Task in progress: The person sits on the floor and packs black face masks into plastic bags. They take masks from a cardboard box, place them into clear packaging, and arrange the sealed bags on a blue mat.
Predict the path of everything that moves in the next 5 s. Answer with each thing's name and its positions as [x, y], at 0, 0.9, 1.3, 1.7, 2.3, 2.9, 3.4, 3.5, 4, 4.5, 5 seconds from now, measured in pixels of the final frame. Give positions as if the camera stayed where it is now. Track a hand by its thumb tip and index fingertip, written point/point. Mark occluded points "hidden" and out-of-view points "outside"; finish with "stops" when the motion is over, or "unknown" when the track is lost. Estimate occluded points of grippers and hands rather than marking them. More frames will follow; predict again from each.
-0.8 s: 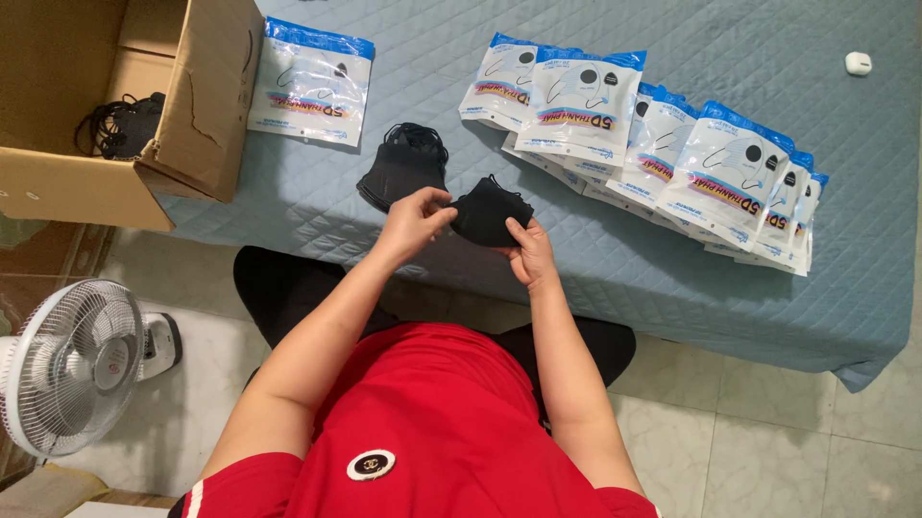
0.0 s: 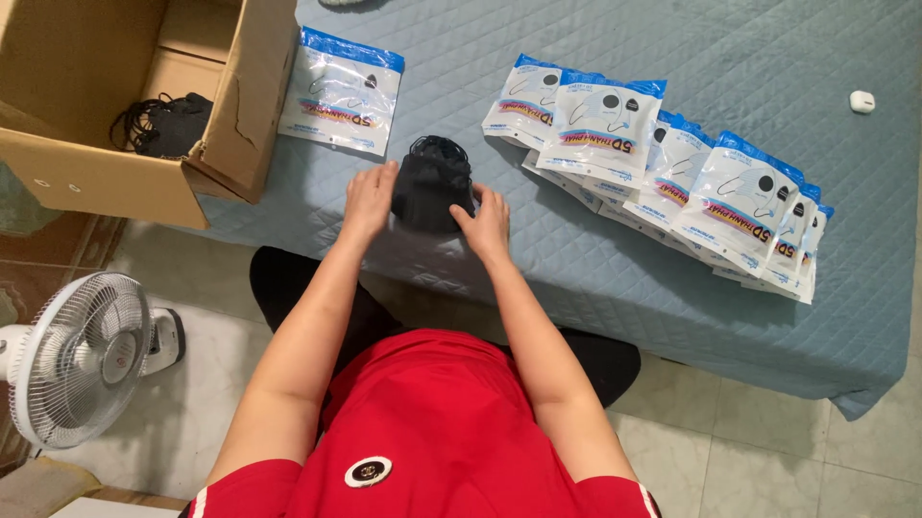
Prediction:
stack of black face masks: [431, 191] [442, 198] [439, 210] [415, 242] [380, 219] [378, 206] [403, 244] [401, 247] [395, 252] [405, 259] hidden
white and blue plastic mask bag: [343, 92] [343, 92] [343, 92] [343, 92] [347, 92] [394, 124] [439, 192] [442, 194] [457, 214] [451, 214] [441, 214]
left hand: [393, 163]/[396, 177] [432, 207]/[421, 209] [434, 238]/[439, 227] [426, 259]/[418, 202] [395, 202]/[382, 178] [388, 197]/[372, 170] [419, 242]/[409, 206] [419, 247]/[406, 210] [410, 241]/[402, 222] [417, 222]/[413, 222] [437, 239]/[437, 220]
right hand: [451, 209]/[474, 188] [439, 218]/[455, 202] [449, 212]/[459, 214] [408, 239]/[416, 237] [344, 160]/[342, 125] [408, 159]/[411, 160] [428, 231]/[426, 232] [429, 229]/[426, 231] [428, 235]/[436, 246] [422, 242]/[428, 248] [437, 240]/[439, 247]

